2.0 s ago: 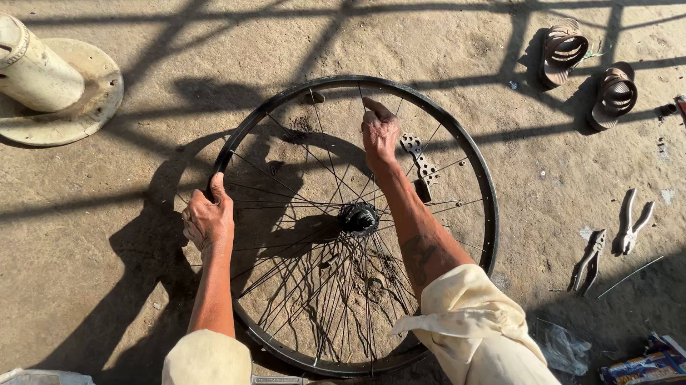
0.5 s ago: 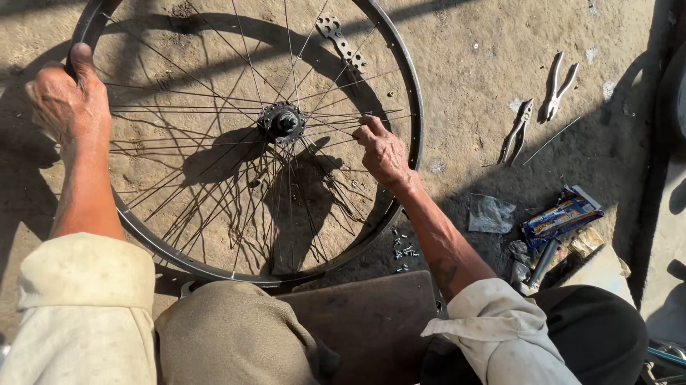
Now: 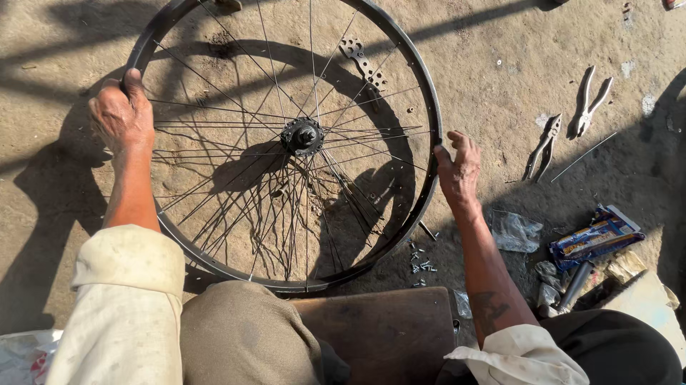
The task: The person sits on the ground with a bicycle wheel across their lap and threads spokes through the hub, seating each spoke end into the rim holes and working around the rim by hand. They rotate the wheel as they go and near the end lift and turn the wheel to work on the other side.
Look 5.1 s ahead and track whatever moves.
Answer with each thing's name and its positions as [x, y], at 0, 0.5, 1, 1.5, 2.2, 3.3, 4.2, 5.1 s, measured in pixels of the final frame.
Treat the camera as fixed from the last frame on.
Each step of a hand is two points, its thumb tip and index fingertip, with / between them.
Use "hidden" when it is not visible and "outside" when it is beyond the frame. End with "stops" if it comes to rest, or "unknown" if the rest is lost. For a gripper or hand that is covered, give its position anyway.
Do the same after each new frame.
black spoked bicycle wheel: [300, 138] [300, 138] [304, 138] [300, 136] [296, 137] [281, 125] stops
left hand: [137, 69]/[135, 102] [137, 78]/[126, 106] [314, 150]/[283, 158] [316, 171]/[267, 148] [302, 175]/[294, 181] [407, 149]/[411, 160] [421, 161]/[425, 170] [416, 171]/[417, 178]
right hand: [437, 149]/[450, 135] [439, 147]/[431, 152] [350, 169]/[356, 155] [348, 184]/[352, 164] [431, 123]/[425, 134] [447, 156]/[439, 157] [455, 136]/[445, 138] [441, 229]/[447, 226]

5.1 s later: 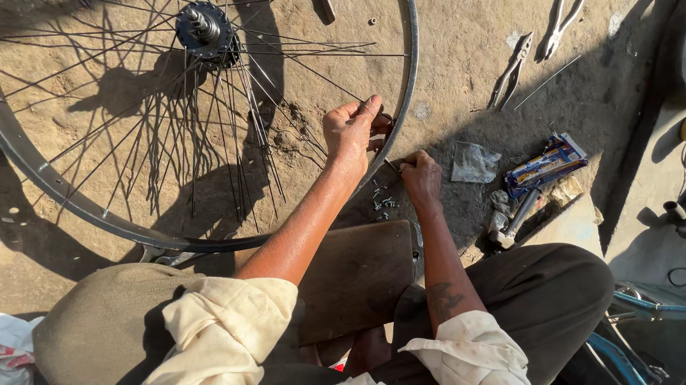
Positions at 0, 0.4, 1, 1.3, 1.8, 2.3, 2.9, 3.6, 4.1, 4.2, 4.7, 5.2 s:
small metal spoke nipple: hidden hidden hidden [400, 153] [400, 130] [398, 127] [398, 119] [397, 119] [393, 115] [393, 114] hidden hidden
left hand: [379, 98]/[380, 108] [379, 100]/[376, 109] [381, 101]/[376, 110] [381, 99]/[376, 110] [381, 99]/[376, 110] [381, 100]/[376, 110] [382, 97]/[379, 108] [381, 97]/[377, 108] [356, 87]/[347, 97] [373, 90]/[364, 89] [390, 111]/[385, 114] [392, 109]/[380, 115]
right hand: [403, 163]/[409, 160] [400, 168]/[411, 172] [394, 177]/[399, 178] [415, 149]/[415, 149] [408, 131]/[411, 120] [400, 127]/[405, 119] [405, 122]/[409, 116] [399, 128]/[405, 121] [400, 120]/[405, 112] [399, 117]/[407, 110] [400, 121]/[403, 113] [397, 121]/[401, 117]

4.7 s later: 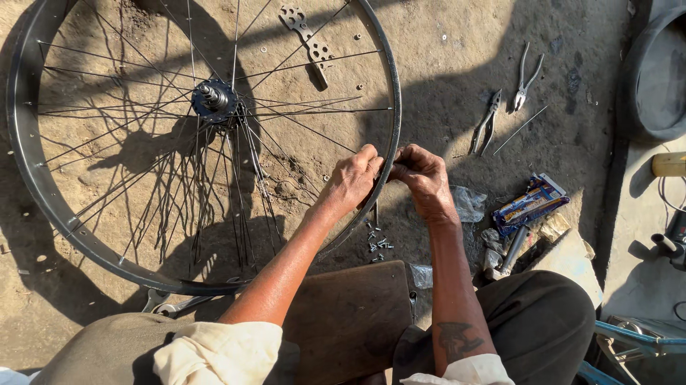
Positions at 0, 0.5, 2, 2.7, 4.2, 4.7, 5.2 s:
left hand: [379, 161]/[374, 163] [381, 159]/[371, 164] [372, 173]/[371, 170] [376, 169]/[374, 167] [380, 166]/[375, 166] [377, 163]/[370, 165] [375, 169]/[370, 166]

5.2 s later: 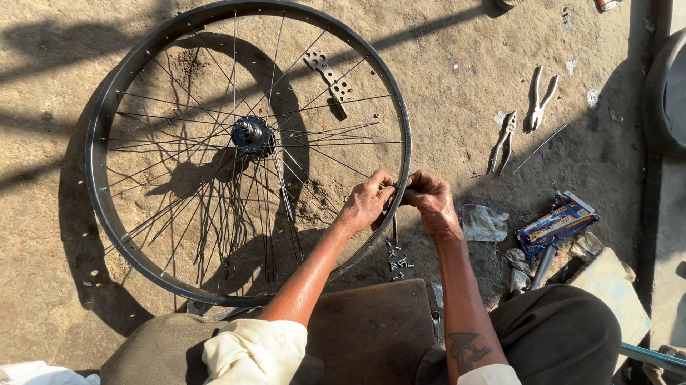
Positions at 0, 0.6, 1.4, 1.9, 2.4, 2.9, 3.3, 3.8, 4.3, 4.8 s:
left hand: [392, 190]/[387, 187] [384, 186]/[383, 188] [389, 193]/[389, 194] [391, 192]/[387, 191] [393, 191]/[389, 189] [394, 186]/[385, 193] [392, 190]/[387, 190] [392, 190]/[388, 190] [387, 180]/[386, 184] [366, 176]/[354, 175]

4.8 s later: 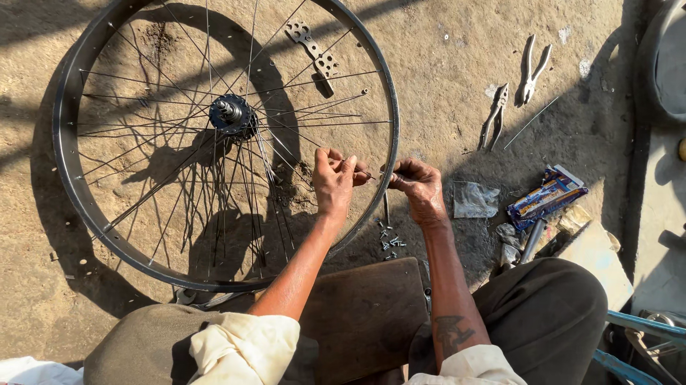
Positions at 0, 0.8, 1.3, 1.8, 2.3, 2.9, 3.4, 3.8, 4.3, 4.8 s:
left hand: [356, 156]/[343, 155] [365, 159]/[362, 164] [367, 158]/[365, 165] [371, 155]/[366, 161] [370, 157]/[367, 163] [370, 157]/[367, 164] [370, 159]/[369, 165] [371, 159]/[370, 165] stops
right hand: [390, 176]/[392, 171] [396, 177]/[390, 172] [392, 184]/[392, 176] [397, 182]/[399, 171] [392, 180]/[418, 149] [393, 179]/[408, 154] [394, 180]/[407, 148] [394, 176]/[409, 146] [394, 175]/[410, 150] [396, 177]/[395, 169]

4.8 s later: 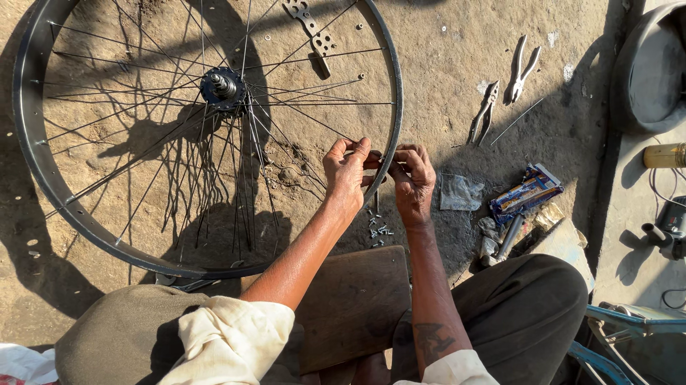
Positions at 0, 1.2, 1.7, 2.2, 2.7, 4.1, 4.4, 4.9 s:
left hand: [368, 141]/[365, 148] [366, 144]/[364, 150] [367, 145]/[364, 151] [366, 144]/[362, 152] [364, 146]/[362, 152] [375, 158]/[374, 158] stops

